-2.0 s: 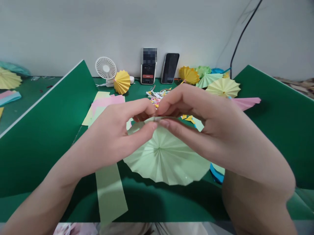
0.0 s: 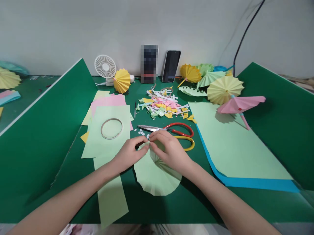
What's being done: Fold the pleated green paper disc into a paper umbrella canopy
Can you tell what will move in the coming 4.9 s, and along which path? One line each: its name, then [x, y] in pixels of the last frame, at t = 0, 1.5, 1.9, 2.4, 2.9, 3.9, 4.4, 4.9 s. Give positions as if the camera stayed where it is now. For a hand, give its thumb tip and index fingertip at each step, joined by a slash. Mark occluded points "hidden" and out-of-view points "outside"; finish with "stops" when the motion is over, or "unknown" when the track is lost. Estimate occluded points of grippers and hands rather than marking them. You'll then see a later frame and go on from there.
large pleated green paper disc: [156, 168] [157, 176] [153, 170] [153, 170] [151, 165] [152, 168] stops
left hand: [149, 145]/[150, 147] [149, 147]/[149, 151] [149, 146]/[148, 148] [148, 144]/[147, 146] [148, 143]/[150, 140] [149, 145]/[148, 148] stops
right hand: [152, 142]/[149, 144] [152, 143]/[152, 147] [154, 140]/[151, 140] [154, 141]/[149, 141] [156, 139]/[154, 141] [151, 142]/[149, 144] [153, 140]/[151, 143] [159, 132]/[159, 136]

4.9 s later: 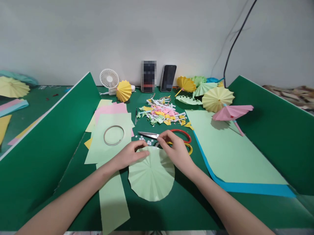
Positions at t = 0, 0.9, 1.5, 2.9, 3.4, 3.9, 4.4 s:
left hand: [150, 151]/[148, 153] [150, 152]/[148, 154] [149, 149]/[149, 149] [149, 151]/[149, 152] [148, 148]/[146, 150] [147, 145]/[145, 146] [147, 148]/[147, 147]
right hand: [159, 138]/[159, 141] [155, 149]/[152, 152] [152, 147]/[150, 147] [154, 148]/[151, 151] [162, 135]/[161, 139] [154, 142]/[156, 146] [196, 118]/[195, 116]

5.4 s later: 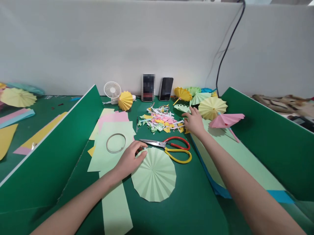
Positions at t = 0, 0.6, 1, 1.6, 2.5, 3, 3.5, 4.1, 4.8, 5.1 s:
large pleated green paper disc: [154, 174] [154, 174] [150, 173] [153, 176] [156, 178] [156, 178] [157, 181] stops
smaller notched green pleated paper disc: [183, 108] [179, 119] [177, 170] [154, 170] [157, 173] [158, 173] [160, 176] stops
left hand: [145, 151]/[147, 148] [146, 154]/[148, 147] [145, 154]/[149, 145] [146, 149]/[148, 151] [150, 155]/[153, 154] [150, 156]/[154, 154] [151, 158]/[155, 156] stops
right hand: [185, 119]/[181, 117] [195, 116]/[193, 109] [181, 143]/[178, 141] [156, 157]/[154, 156] [157, 154]/[153, 156] [157, 154]/[156, 156] [157, 155]/[157, 157] [158, 155]/[157, 157] [157, 154]/[158, 155] [157, 153]/[159, 153]

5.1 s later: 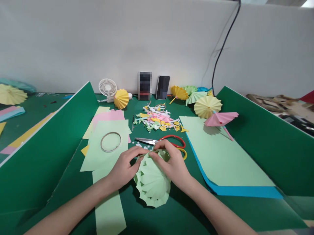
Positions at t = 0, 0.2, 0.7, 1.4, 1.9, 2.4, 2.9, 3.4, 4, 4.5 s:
left hand: [145, 156]/[152, 153] [145, 154]/[152, 151] [146, 153]/[152, 148] [145, 152]/[151, 147] [144, 151]/[150, 147] [145, 151]/[151, 146] [144, 151]/[150, 146] [144, 153]/[151, 147] [143, 150]/[148, 145] [143, 149]/[147, 145]
right hand: [152, 152]/[155, 151] [152, 151]/[153, 149] [155, 149]/[154, 149] [155, 150]/[153, 148] [156, 150]/[155, 148] [156, 148]/[156, 148] [157, 148]/[152, 143] [158, 147]/[151, 146] [158, 148]/[153, 140] [160, 146]/[154, 142]

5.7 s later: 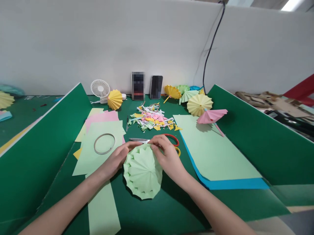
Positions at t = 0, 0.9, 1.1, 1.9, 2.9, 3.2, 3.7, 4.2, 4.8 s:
large pleated green paper disc: [143, 173] [140, 179] [141, 182] [140, 186] [140, 186] [142, 186] [141, 175] [140, 180] [142, 183]
smaller notched green pleated paper disc: [145, 168] [139, 175] [141, 179] [140, 182] [141, 182] [142, 182] [141, 172] [141, 177] [141, 179]
left hand: [132, 146]/[142, 145] [135, 150]/[135, 153] [137, 153]/[137, 151] [137, 154]/[140, 155] [138, 155]/[138, 156] [139, 156]/[140, 158] [134, 149]/[134, 150] [138, 154]/[141, 153] [138, 153]/[140, 156]
right hand: [154, 145]/[148, 146] [148, 152]/[143, 148] [147, 152]/[142, 149] [146, 154]/[140, 149] [144, 155]/[141, 155] [145, 154]/[143, 158] [149, 149]/[144, 144] [146, 152]/[141, 151] [145, 152]/[142, 154]

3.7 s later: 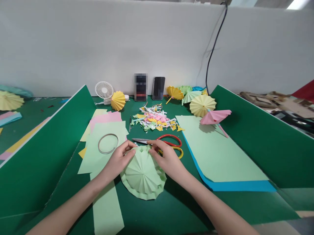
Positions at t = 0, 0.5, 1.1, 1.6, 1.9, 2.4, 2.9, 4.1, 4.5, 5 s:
large pleated green paper disc: [143, 174] [143, 179] [144, 181] [145, 185] [143, 175] [144, 180] [146, 181] [143, 184] [141, 177] [142, 178]
smaller notched green pleated paper disc: [143, 171] [144, 175] [144, 178] [145, 181] [143, 172] [144, 177] [146, 177] [142, 180] [141, 174] [141, 175]
left hand: [136, 148]/[137, 149] [141, 153]/[143, 153] [140, 153]/[143, 155] [140, 152]/[141, 156] [138, 149]/[137, 151] [141, 153]/[141, 155] [141, 154]/[142, 157] [141, 153]/[139, 157] [137, 150]/[138, 151] [138, 151]/[139, 152]
right hand: [151, 149]/[146, 144] [148, 151]/[143, 150] [147, 152]/[144, 154] [148, 150]/[144, 153] [150, 150]/[144, 145] [148, 153]/[142, 148] [148, 152]/[143, 152] [147, 155]/[142, 150] [148, 152]/[142, 147] [148, 151]/[144, 149]

